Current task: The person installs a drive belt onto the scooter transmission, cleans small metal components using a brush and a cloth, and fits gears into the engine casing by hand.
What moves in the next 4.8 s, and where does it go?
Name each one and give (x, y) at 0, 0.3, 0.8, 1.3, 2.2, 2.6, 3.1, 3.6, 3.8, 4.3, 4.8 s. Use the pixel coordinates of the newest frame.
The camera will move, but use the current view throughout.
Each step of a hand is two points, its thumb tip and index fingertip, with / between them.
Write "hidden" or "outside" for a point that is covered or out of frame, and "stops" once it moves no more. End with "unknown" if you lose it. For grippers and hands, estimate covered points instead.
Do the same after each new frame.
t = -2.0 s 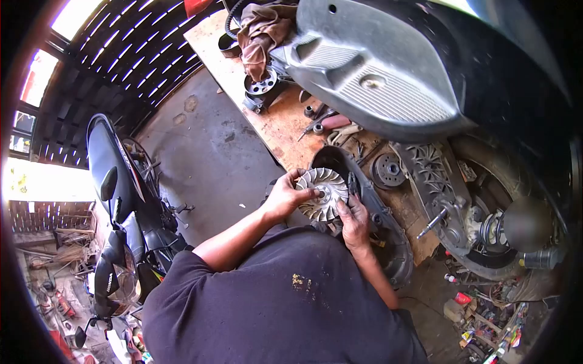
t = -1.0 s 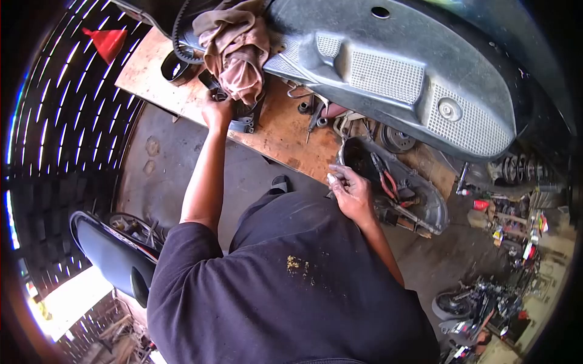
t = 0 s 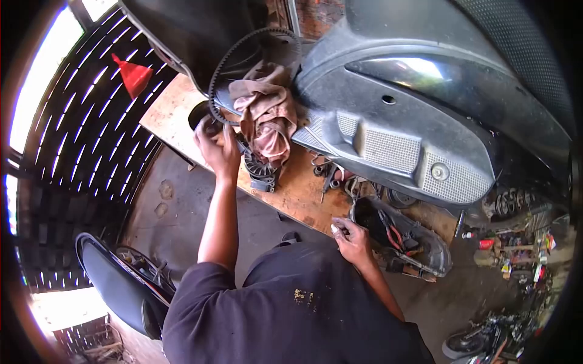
black toothed drive belt: (253, 75) (253, 72) (247, 67) (217, 74) (140, 115) (281, 195) (345, 227) (416, 230) (426, 226) (440, 205) (443, 206)
dirty pink rag: (266, 109) (266, 109) (265, 112) (318, 35) (253, 95) (279, 103) stops
left hand: (228, 125)/(210, 119) (220, 103)/(220, 102) (229, 118)/(219, 104) (205, 112)/(190, 102) (148, 207)/(135, 185) (202, 199)/(198, 183) (266, 195)/(285, 198) (345, 213)/(358, 218) (364, 212)/(370, 209) (382, 177)/(383, 172) (389, 170)/(391, 167)
right hand: (333, 230)/(334, 221) (312, 214)/(311, 198) (253, 109)/(265, 86) (321, 36)/(355, 2) (253, 100)/(262, 79) (340, 195)/(339, 174) (392, 247)/(399, 229) (455, 253)/(457, 237) (461, 248)/(463, 231) (468, 236)/(472, 218) (468, 235)/(472, 220)

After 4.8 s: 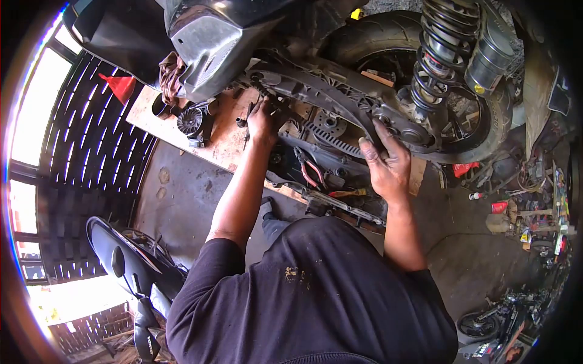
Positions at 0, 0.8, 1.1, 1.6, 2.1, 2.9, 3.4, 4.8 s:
black toothed drive belt: (319, 113) (322, 103) (322, 101) (320, 100) (318, 101) (321, 103) (321, 101) (316, 96)
left hand: (267, 98)/(275, 95) (267, 94)/(271, 93) (266, 94)/(271, 93) (296, 107)/(302, 108) (303, 104)/(308, 106) (306, 74)/(273, 90) (301, 71)/(270, 88) (293, 68)/(259, 84)
right hand: (363, 144)/(371, 123) (389, 135)/(396, 124) (392, 130)/(397, 125) (386, 125)/(388, 105) (389, 131)/(384, 109) (390, 130)/(393, 114) (388, 136)/(399, 122) (372, 137)/(391, 120)

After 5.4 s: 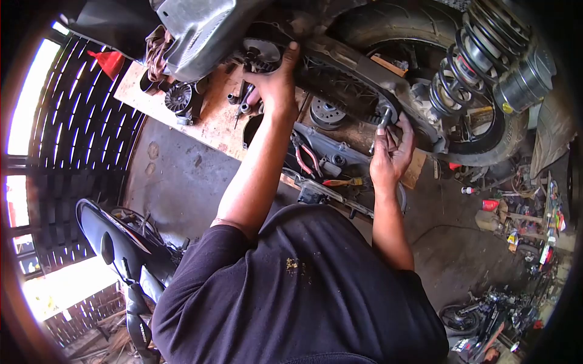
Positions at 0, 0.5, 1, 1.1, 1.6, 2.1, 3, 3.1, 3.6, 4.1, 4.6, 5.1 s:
finned metal pulley plate: (179, 96) (179, 96) (179, 96) (179, 96) (179, 96) (179, 96) (207, 137) (220, 141) (249, 97) hidden hidden hidden
left hand: (295, 47)/(254, 57) (273, 64)/(265, 68) (113, 301)/(89, 183) (119, 310)/(94, 206) (139, 253)/(131, 195) (169, 108)/(163, 111) (196, 139)/(199, 136) (211, 143)/(213, 140) (245, 104)/(241, 94) (237, 71)/(235, 69) (242, 67)/(232, 56) (240, 66)/(230, 52)
right hand: (379, 131)/(399, 116) (384, 138)/(401, 123) (359, 161)/(367, 146) (351, 162)/(358, 146) (325, 162)/(329, 148) (285, 151)/(292, 137) (221, 151)/(236, 133) (221, 148)/(235, 132) (255, 104)/(271, 86) (250, 70)/(261, 55) (249, 71)/(257, 58) (251, 74)/(260, 65)

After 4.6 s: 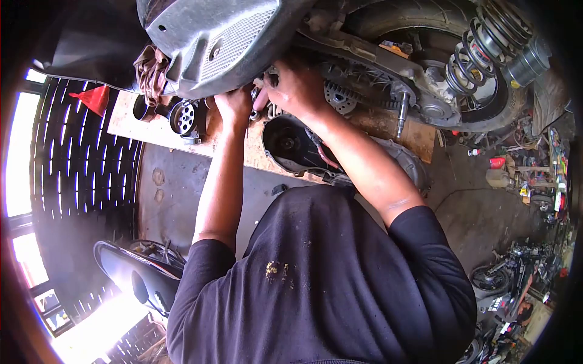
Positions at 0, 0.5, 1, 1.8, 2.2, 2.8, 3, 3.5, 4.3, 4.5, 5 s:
dark metal socket: (237, 109) (237, 109) (237, 109) (237, 109) (237, 109) (230, 118) (222, 130) (245, 142) (225, 141) stops
left hand: (250, 73)/(236, 64) (249, 72)/(234, 60) (247, 68)/(235, 62) (236, 153)/(232, 152) (237, 117)/(228, 111) (241, 117)/(235, 118) (231, 128)/(225, 129) (250, 143)/(244, 139) (236, 138)/(226, 136) (234, 140)/(228, 134) (240, 122)/(236, 119)
right hand: (264, 76)/(271, 62) (267, 79)/(274, 68) (271, 76)/(278, 56) (336, 156)/(338, 145) (343, 152)/(343, 141) (333, 165)/(333, 159) stops

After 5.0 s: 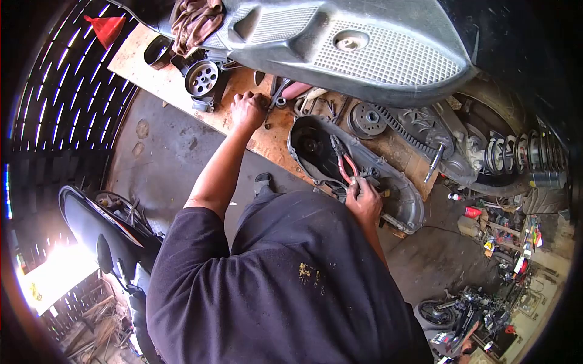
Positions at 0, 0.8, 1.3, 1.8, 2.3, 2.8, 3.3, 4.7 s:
small brush with red-tipped handle: hidden hidden (390, 194) (378, 195) (371, 195) (388, 192) (392, 164) (371, 173)
round metal washer: (263, 100) (294, 136) (309, 147) (322, 157) (338, 163) (349, 176) (343, 170) (325, 169)
left hand: (264, 104)/(260, 100) (277, 141)/(305, 128) (346, 183)/(350, 181) (315, 166)/(322, 150) (331, 172)/(338, 150) (345, 182)/(353, 161) (339, 179)/(345, 163) (331, 178)/(329, 153)
right hand: (354, 182)/(355, 178) (353, 181)/(355, 177) (343, 178)/(337, 140) (370, 161)/(371, 161) (379, 200)/(381, 189) (383, 191)/(382, 182) (390, 159)/(386, 156) (367, 170)/(368, 163)

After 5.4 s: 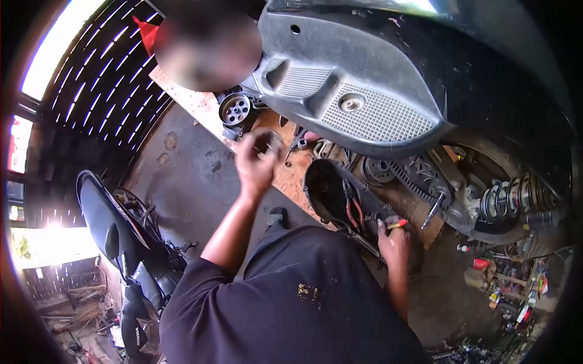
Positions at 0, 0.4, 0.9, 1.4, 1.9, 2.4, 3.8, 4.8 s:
dirty pink rag: (247, 57) (246, 57) (212, 59) (351, 234) (365, 228) (373, 217) (361, 224) (372, 229)
small brush with red-tipped handle: (394, 225) (376, 219) hidden hidden hidden hidden hidden hidden
round metal washer: (270, 146) hidden hidden hidden hidden (345, 198) (343, 195) (368, 216)
left hand: (278, 144)/(271, 132) (248, 46)/(243, 48) (198, 86)/(197, 72) (327, 253)/(343, 234) (332, 218)/(344, 205) (346, 205)/(352, 196) (335, 190)/(350, 190) (359, 232)/(376, 207)
right hand: (382, 221)/(386, 224) (377, 229)/(388, 221) (360, 211)/(368, 200) (379, 226)/(373, 210) (393, 237)/(394, 228) (381, 238)/(382, 222) (379, 252)/(372, 245) (388, 199)/(370, 184)

